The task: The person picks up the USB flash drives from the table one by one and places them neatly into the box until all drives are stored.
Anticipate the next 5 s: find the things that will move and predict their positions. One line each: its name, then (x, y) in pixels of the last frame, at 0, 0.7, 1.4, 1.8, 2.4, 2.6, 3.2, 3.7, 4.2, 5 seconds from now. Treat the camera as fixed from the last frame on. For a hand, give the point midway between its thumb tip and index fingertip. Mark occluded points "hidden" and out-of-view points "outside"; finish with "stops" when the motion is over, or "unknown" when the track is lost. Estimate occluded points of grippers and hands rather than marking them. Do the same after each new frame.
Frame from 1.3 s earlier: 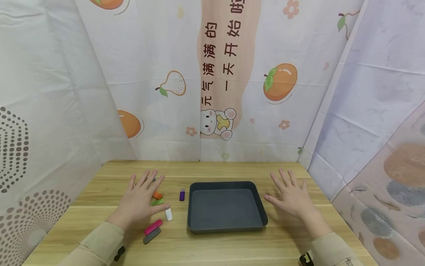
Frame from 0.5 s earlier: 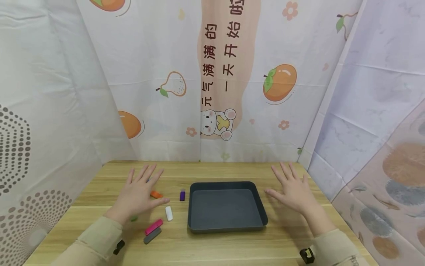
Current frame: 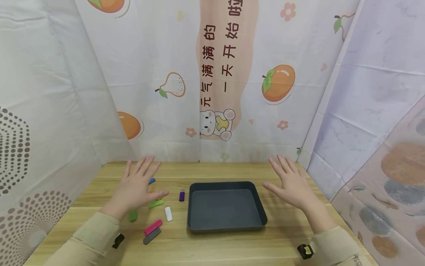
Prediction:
left hand: (160, 178) (165, 176) (174, 184) (178, 190) (183, 197) (184, 199) (185, 199) (181, 194) (167, 185) (148, 180)
right hand: (267, 172) (269, 168) (265, 180) (261, 189) (259, 201) (258, 205) (261, 209) stops

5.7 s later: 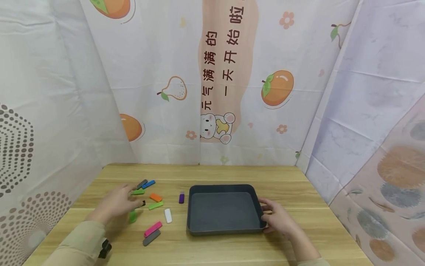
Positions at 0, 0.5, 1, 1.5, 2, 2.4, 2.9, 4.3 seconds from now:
black USB flash drive: (142, 203) (138, 204) (138, 204) (139, 204) (138, 204) (139, 203) (142, 197) (178, 183)
left hand: (137, 197) (133, 208) (131, 210) (130, 209) (130, 210) (131, 209) (135, 204) (172, 190)

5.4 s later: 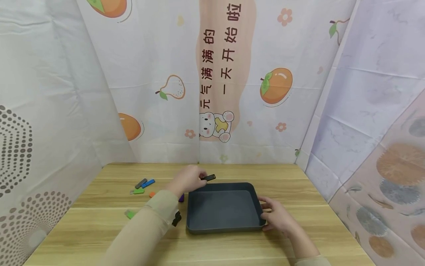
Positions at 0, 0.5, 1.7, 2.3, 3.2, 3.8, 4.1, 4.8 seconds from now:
black USB flash drive: (209, 177) (222, 176) (237, 185) (243, 194) (245, 195) (245, 193) (245, 192) (242, 192)
left hand: (204, 183) (218, 181) (236, 191) (238, 192) (240, 192) (238, 192) (239, 191) (236, 179)

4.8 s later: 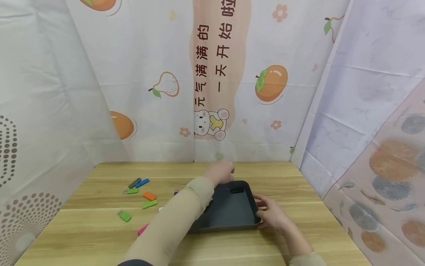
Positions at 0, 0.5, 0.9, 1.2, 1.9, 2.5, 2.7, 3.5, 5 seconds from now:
left hand: (231, 178) (223, 166) (208, 161) (195, 158) (169, 159) (155, 161) (150, 162) (135, 176) (123, 197)

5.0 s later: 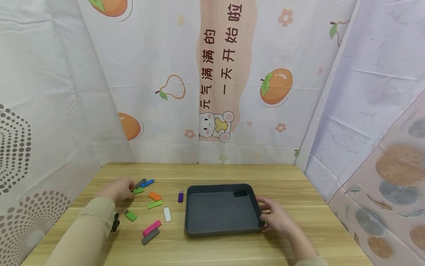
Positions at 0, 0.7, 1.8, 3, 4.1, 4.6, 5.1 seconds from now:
green USB flash drive: (138, 191) (138, 191) (138, 192) (146, 178) (169, 176) (180, 176) (192, 177)
left hand: (129, 196) (129, 198) (128, 198) (138, 184) (161, 181) (173, 181) (185, 182)

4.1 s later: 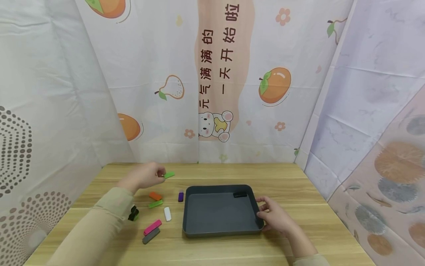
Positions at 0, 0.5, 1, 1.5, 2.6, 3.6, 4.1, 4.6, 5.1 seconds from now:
green USB flash drive: (169, 175) (179, 175) (191, 176) (202, 177) (222, 182) (229, 191) (228, 194) stops
left hand: (161, 181) (172, 181) (185, 181) (195, 183) (216, 187) (222, 194) stops

